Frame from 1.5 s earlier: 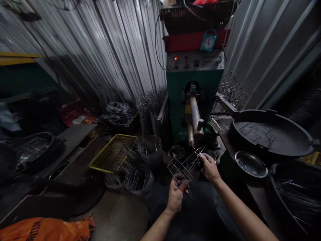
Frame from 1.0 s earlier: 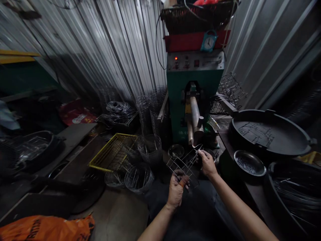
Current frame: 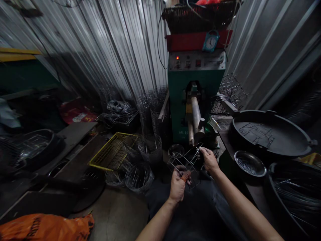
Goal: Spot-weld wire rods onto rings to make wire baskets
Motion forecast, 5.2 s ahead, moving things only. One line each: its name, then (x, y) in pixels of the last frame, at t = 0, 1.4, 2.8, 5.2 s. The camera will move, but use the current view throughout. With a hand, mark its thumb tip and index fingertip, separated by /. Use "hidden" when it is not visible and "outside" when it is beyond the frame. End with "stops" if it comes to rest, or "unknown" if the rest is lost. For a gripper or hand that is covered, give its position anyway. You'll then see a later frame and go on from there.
round wire basket: (185, 161) (195, 172) (160, 184) hidden
left hand: (189, 171)/(185, 169) (182, 180)/(182, 181) (153, 201)/(150, 193) (126, 175)/(126, 174)
right hand: (199, 148)/(199, 152) (205, 206)/(202, 209) (190, 206)/(187, 202) unknown

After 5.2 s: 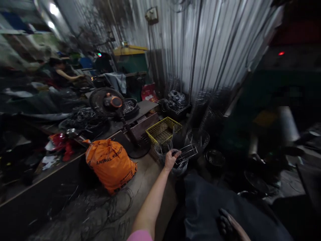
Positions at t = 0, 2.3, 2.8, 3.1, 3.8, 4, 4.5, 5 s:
round wire basket frame: (185, 154) (256, 223) (253, 210) (252, 216) (252, 199) (256, 204) (242, 194) (246, 195)
bent wire rods: hidden hidden hidden hidden (273, 206) (268, 208) (256, 199) (282, 198)
left hand: (181, 152)/(180, 152) (268, 224)/(251, 201) (265, 221)/(249, 200) (263, 209)/(249, 193) (259, 193)/(247, 181) (262, 195)/(253, 187) (246, 186)/(240, 187) (246, 187)/(241, 184)

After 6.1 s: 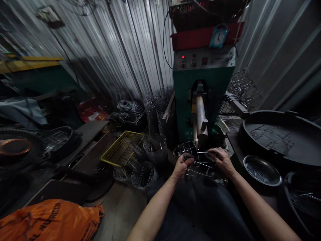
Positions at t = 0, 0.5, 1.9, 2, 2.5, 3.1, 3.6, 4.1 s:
bent wire rods: (206, 152) (206, 150) (206, 150) (208, 150) (208, 150) (208, 150) (212, 149) (211, 151)
right hand: (210, 153)/(208, 154) (210, 150)/(208, 151) (210, 153)/(208, 148) (207, 159)/(207, 151) (212, 159)/(209, 158) (215, 158)/(212, 158) (221, 155)/(218, 149) (225, 154)/(220, 151)

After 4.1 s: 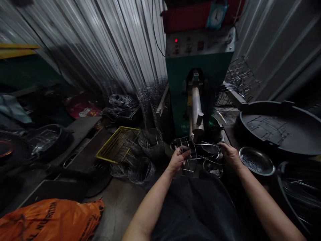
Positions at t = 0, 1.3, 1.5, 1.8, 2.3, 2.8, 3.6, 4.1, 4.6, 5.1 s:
round wire basket frame: (190, 155) (190, 154) (189, 155) (191, 153) (191, 155) (191, 154) (191, 153) (191, 153) (188, 176) (193, 203)
bent wire rods: (208, 145) (207, 142) (206, 142) (207, 142) (206, 144) (203, 144) (202, 142) (202, 142) (201, 160) (212, 175)
left hand: (191, 151)/(189, 150) (192, 148)/(189, 148) (191, 148)/(188, 148) (191, 148)/(188, 148) (191, 150)/(189, 150) (190, 147)/(188, 148) (190, 142)/(187, 143) (190, 141)/(188, 143) (171, 167)/(172, 166) (167, 178)/(180, 182)
right hand: (222, 147)/(217, 144) (220, 144)/(216, 141) (220, 144)/(215, 141) (221, 151)/(221, 143) (210, 152)/(205, 150) (210, 148)/(206, 148) (209, 143)/(205, 143) (208, 143)/(205, 143) (223, 181)/(218, 172) (217, 189)/(210, 183)

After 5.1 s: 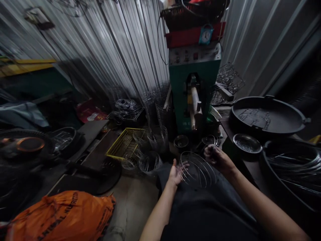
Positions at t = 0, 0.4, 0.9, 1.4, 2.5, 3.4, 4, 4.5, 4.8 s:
round wire basket frame: (198, 169) (194, 164) (193, 167) (189, 167) (190, 162) (194, 143) (194, 139) (192, 134) (193, 134)
bent wire rods: (211, 149) (203, 146) (203, 147) (200, 150) (202, 148) (205, 131) (205, 128) (203, 124) (202, 124)
left hand: (175, 159)/(186, 162) (185, 169)/(187, 164) (191, 179)/(189, 172) (189, 175)/(185, 168) (189, 168)/(183, 170) (192, 146)/(186, 147) (194, 139)/(188, 141) (193, 133)/(187, 136) (193, 132)/(187, 134)
right hand: (213, 149)/(209, 149) (202, 140)/(199, 140) (202, 147)/(200, 146) (194, 161)/(193, 161) (197, 153)/(197, 154) (200, 134)/(201, 136) (202, 130)/(203, 131) (201, 126)/(202, 127) (201, 124)/(202, 126)

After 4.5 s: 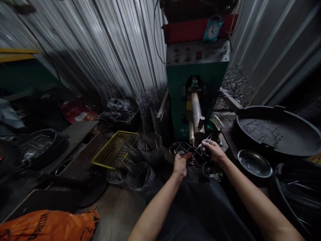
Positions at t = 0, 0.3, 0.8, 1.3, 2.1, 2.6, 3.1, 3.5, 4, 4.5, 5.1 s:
round wire basket frame: (191, 153) (191, 152) (192, 152) (194, 153) (191, 152) (192, 153) (194, 155) (198, 174) (174, 183) (188, 211) (187, 197)
bent wire rods: (204, 141) (204, 140) (203, 141) (205, 140) (201, 142) (201, 143) (202, 144) (213, 165) (193, 164) (186, 199) (185, 174)
left hand: (192, 152)/(184, 153) (192, 150)/(184, 151) (191, 148)/(185, 151) (191, 149)/(184, 151) (186, 147)/(179, 151) (185, 145)/(181, 149) (185, 146)/(182, 148) (183, 183)/(179, 178) (153, 190)/(156, 186) (191, 179)/(192, 177) (184, 179)/(184, 162)
right hand: (202, 142)/(203, 143) (202, 141)/(203, 141) (201, 140)/(203, 141) (204, 140)/(203, 140) (197, 139)/(200, 139) (197, 138)/(199, 139) (197, 137)/(197, 137) (223, 155)/(212, 158) (199, 186)/(194, 184) (188, 197)/(187, 204) (201, 184)/(200, 184)

